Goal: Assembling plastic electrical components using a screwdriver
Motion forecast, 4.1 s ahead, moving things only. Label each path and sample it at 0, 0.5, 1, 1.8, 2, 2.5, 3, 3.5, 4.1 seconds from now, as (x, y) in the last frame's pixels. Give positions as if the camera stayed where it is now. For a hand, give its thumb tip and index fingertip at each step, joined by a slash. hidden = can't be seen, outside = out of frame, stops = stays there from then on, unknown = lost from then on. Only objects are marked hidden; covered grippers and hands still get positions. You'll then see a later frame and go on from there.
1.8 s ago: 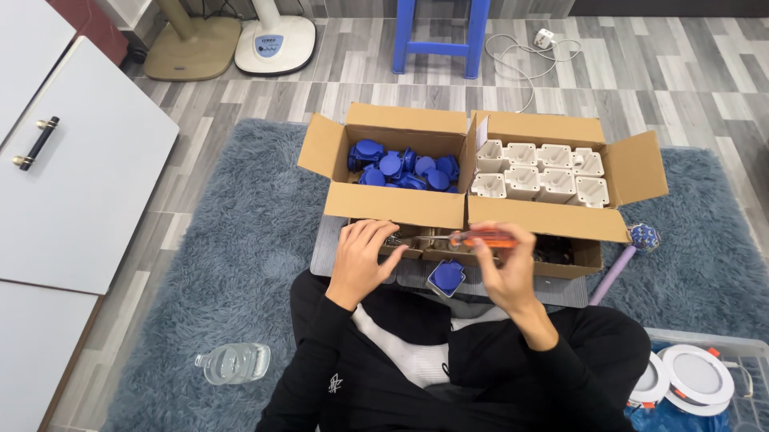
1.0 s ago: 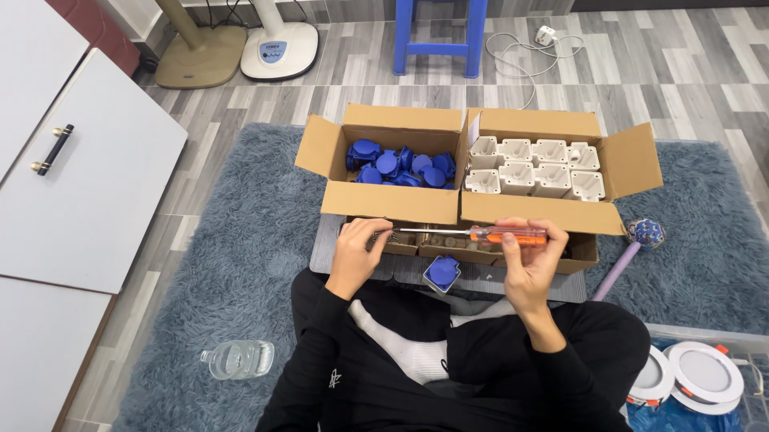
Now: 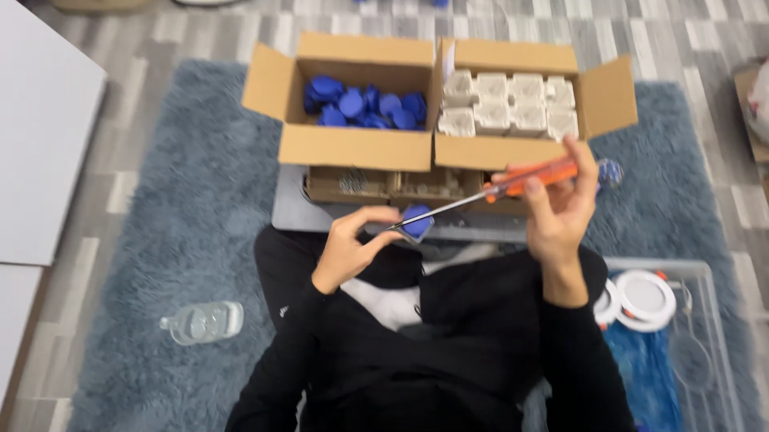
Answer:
orange-handled screwdriver: (495, 191) (499, 190) (485, 202) (467, 210) (463, 211) (459, 206) (451, 206) stops
small metal screw: (392, 227) (436, 221) (430, 228) hidden hidden hidden hidden hidden hidden
left hand: (402, 233)/(398, 217) (427, 246)/(425, 212) (433, 238)/(422, 216) stops
right hand: (529, 178)/(571, 137) (514, 182)/(537, 140) (495, 196)/(513, 154) (457, 197)/(470, 159) (477, 220)/(464, 166) (450, 204)/(454, 165) (459, 215)/(437, 180) (454, 211)/(439, 166) (434, 200)/(433, 167)

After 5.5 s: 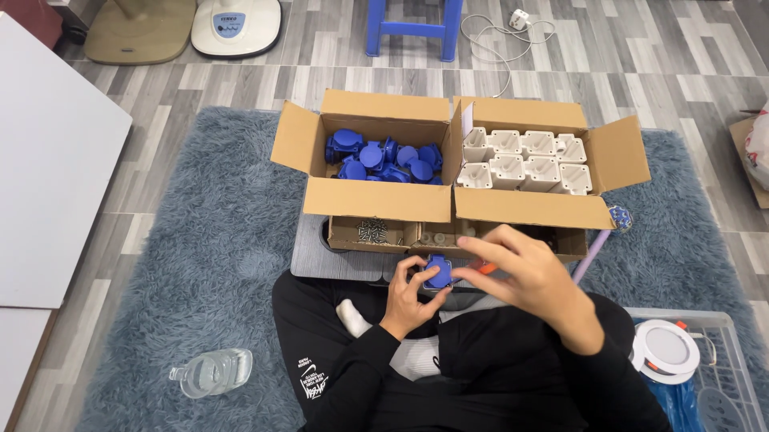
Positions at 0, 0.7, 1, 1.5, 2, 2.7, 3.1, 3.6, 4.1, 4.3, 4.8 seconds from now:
orange-handled screwdriver: (482, 269) (476, 267) (476, 267) (473, 266) (479, 274) (475, 274) (473, 269) (470, 279) (466, 275) (468, 276) (471, 280)
right hand: (464, 267)/(459, 239) (472, 275)/(460, 243) (463, 269)/(456, 235) (469, 272)/(458, 245) (493, 287)/(456, 245) (488, 285)/(453, 246) (467, 273)/(453, 249) (483, 285)/(452, 257) (452, 268)/(443, 245) (483, 287)/(447, 257) (457, 270)/(447, 251)

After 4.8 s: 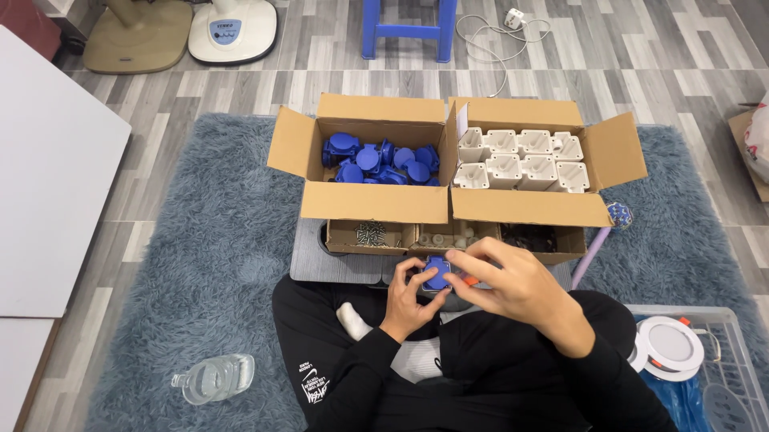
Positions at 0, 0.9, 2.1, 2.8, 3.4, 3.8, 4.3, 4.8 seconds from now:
orange-handled screwdriver: (469, 281) (475, 276) (486, 272) (479, 274) (473, 275) (478, 273) (477, 272) (453, 249)
right hand: (455, 272)/(444, 253) (468, 281)/(451, 250) (474, 265)/(471, 240) (466, 274)/(463, 245) (472, 281)/(461, 257) (480, 280)/(459, 248) (463, 276)/(464, 241) (456, 258)/(482, 246)

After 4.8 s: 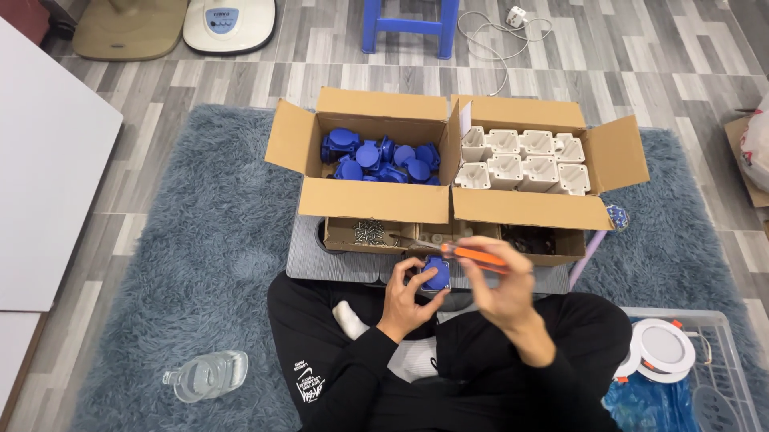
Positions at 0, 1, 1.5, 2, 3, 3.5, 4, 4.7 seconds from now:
orange-handled screwdriver: (454, 250) (476, 253) (485, 248) (491, 249) (482, 267) (475, 289) (439, 315) (383, 289)
small metal screw: hidden hidden hidden (383, 237) (386, 259) (386, 300) (400, 299) (431, 296)
left hand: (446, 289)/(436, 270) (400, 250)/(394, 229) (390, 240)/(396, 235) (382, 237)/(382, 236) (381, 262)/(377, 260) (385, 306)/(381, 300) (432, 333)/(437, 303) (385, 298)/(354, 272)
right hand: (457, 258)/(483, 246) (498, 254)/(523, 244) (513, 249)/(537, 240) (524, 251)/(546, 242) (519, 267)/(539, 258) (498, 296)/(522, 273) (427, 325)/(432, 291) (425, 295)/(433, 274)

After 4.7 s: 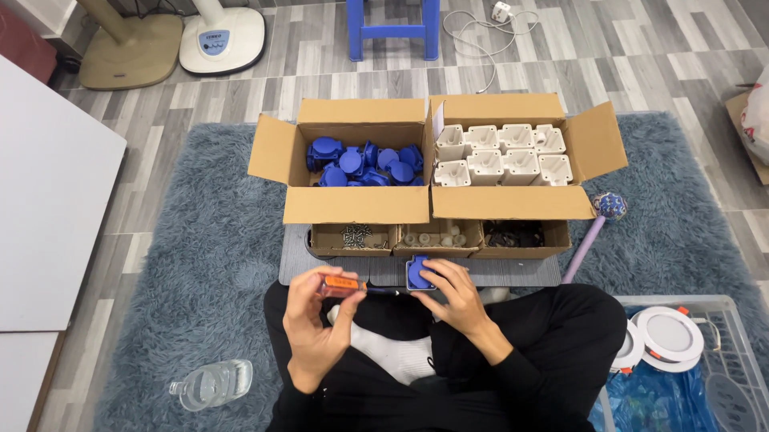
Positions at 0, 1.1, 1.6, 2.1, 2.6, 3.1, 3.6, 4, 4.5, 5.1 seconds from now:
orange-handled screwdriver: (354, 287) (392, 267) (398, 270) (403, 276) (403, 277) (404, 278) (407, 280) stops
left hand: (360, 296)/(320, 272) (413, 286)/(387, 249) (396, 275)/(410, 258) (397, 278)/(417, 264) (399, 280)/(417, 262) (400, 278)/(417, 261) (405, 282)/(422, 265) (407, 282)/(421, 261) stops

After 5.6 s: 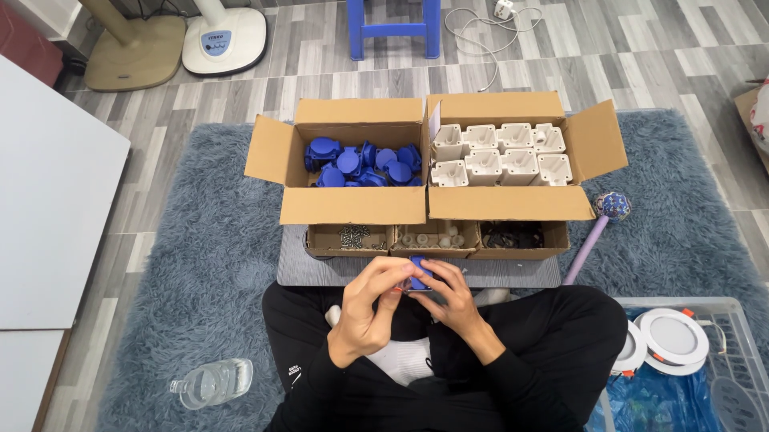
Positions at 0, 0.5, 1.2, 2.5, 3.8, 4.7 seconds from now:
left hand: (401, 287)/(414, 269) (403, 286)/(412, 265) (406, 290)/(420, 267) (415, 292)/(422, 271) (423, 297)/(419, 268) (420, 298)/(421, 268)

